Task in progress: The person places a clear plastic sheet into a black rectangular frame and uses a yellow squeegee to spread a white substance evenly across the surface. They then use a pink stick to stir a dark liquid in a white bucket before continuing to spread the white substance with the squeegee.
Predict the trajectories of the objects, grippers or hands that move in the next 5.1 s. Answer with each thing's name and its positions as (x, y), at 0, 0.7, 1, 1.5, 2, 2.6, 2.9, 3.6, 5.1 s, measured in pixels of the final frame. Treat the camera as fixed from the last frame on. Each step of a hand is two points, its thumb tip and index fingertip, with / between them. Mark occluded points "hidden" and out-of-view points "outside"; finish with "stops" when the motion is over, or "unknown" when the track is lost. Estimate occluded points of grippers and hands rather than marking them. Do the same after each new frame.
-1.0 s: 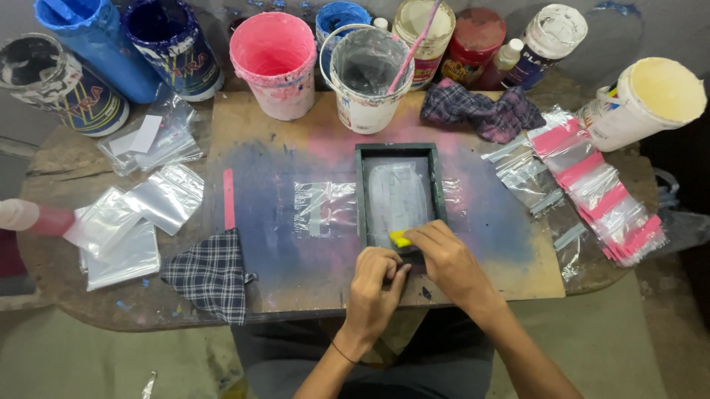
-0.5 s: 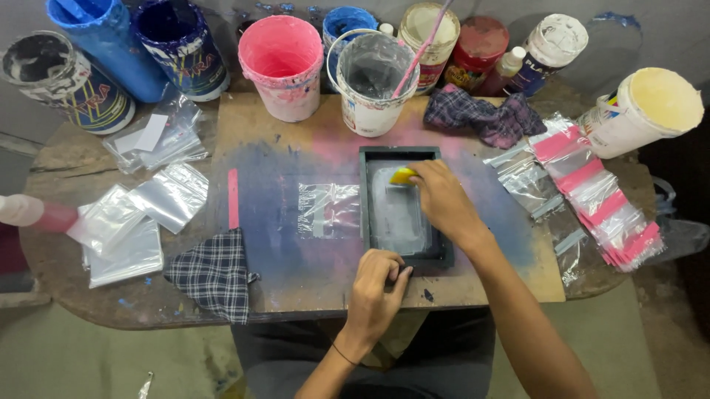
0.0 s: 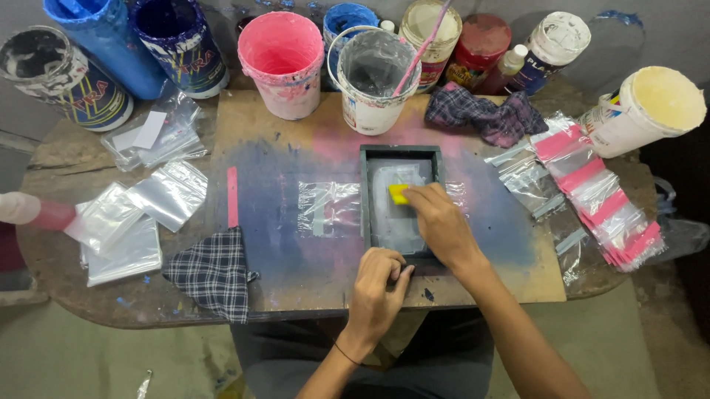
yellow squeegee: (399, 194) (406, 229) (398, 168) (403, 225) (411, 196) (399, 187) (403, 214) (410, 191) (403, 180)
right hand: (418, 204)/(403, 193) (422, 234)/(409, 227) (408, 172)/(401, 167) (427, 237)/(407, 225) (425, 202)/(415, 190) (422, 196)/(401, 185) (423, 227)/(407, 213) (422, 195)/(414, 189) (418, 185)/(403, 180)

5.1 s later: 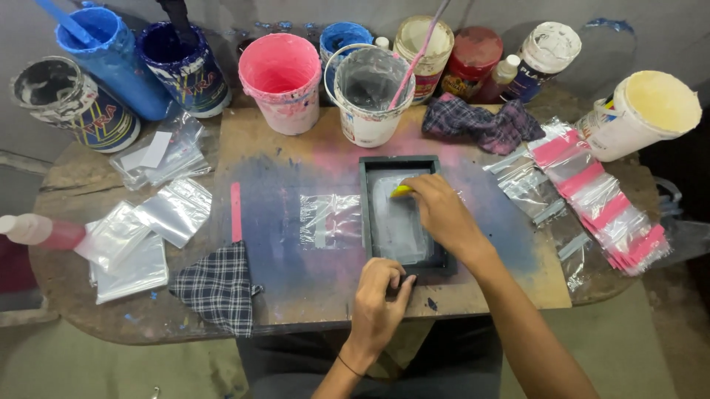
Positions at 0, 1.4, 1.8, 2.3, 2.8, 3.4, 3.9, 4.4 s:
yellow squeegee: (402, 190) (414, 205) (409, 186) (415, 249) (400, 179) (396, 233) (412, 210) (402, 189)
right hand: (417, 194)/(401, 190) (428, 209)/(417, 200) (429, 190)/(414, 183) (429, 255)/(419, 246) (410, 183)/(400, 178) (417, 236)/(400, 231) (430, 216)/(416, 209) (418, 190)/(404, 189)

